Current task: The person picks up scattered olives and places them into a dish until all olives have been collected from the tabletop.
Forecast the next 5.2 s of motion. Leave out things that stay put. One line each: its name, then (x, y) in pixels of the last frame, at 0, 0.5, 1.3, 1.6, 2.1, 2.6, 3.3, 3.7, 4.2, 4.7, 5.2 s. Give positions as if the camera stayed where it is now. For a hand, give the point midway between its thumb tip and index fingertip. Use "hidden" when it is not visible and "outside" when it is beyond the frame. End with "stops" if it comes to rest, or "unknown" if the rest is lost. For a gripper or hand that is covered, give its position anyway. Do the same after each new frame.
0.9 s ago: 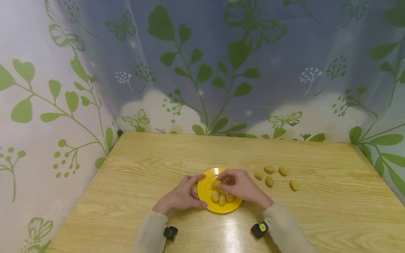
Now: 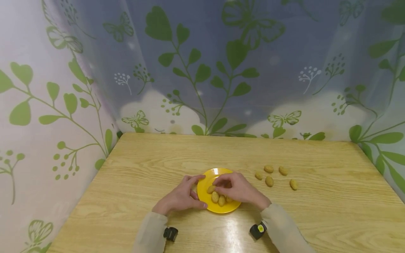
right hand: (213, 185) (220, 182) (240, 173) (245, 174) (250, 181) (250, 182) (250, 184) (250, 184) (252, 186) (253, 186) (251, 183)

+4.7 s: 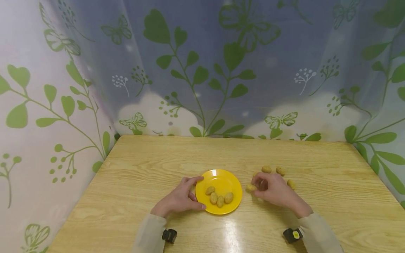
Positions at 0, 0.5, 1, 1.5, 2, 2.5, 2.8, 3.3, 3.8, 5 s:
yellow-green olive: (251, 188) (249, 185) (242, 183) (233, 183) (226, 182) (220, 181) (217, 181) (213, 181) stops
right hand: (251, 186) (249, 183) (242, 182) (233, 182) (227, 182) (220, 181) (217, 181) (214, 180) (213, 182) (231, 178)

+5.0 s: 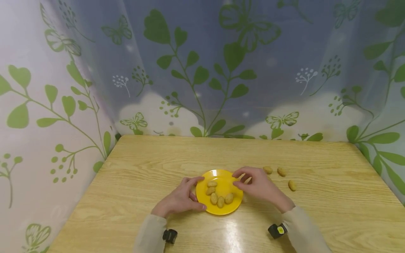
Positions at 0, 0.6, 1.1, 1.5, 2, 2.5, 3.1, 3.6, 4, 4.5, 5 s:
yellow-green olive: (267, 180) (267, 180) (267, 180) (267, 180) (267, 180) (267, 180) (267, 182) (264, 180) (257, 180) (249, 181) (240, 182)
right hand: (232, 178) (246, 178) (256, 179) (262, 177) (264, 177) (262, 178) (261, 180) (260, 178) (253, 180) (245, 180) (237, 181)

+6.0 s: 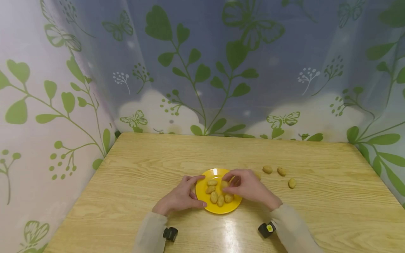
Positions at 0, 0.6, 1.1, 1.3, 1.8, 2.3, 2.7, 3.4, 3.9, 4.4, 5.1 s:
right hand: (222, 183) (217, 185) (218, 187) (218, 187) (222, 185) (233, 183) (243, 182) (264, 180) (278, 179) (286, 179) (287, 180)

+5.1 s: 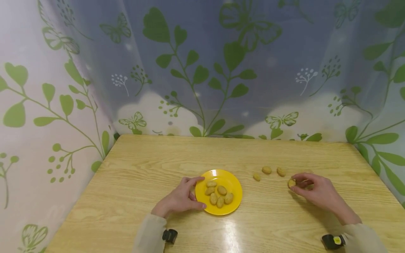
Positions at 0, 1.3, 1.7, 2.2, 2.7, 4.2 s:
yellow-green olive: (291, 183) (291, 187) (289, 187) (282, 186) (272, 187) (244, 187)
right hand: (286, 180) (287, 184) (284, 184) (278, 183) (269, 185) (243, 185)

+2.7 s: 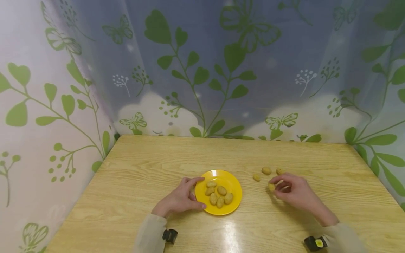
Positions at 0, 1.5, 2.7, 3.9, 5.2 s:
yellow-green olive: (271, 187) (244, 187) (229, 188) stops
right hand: (268, 185) (243, 185) (228, 187) (227, 188) (248, 178)

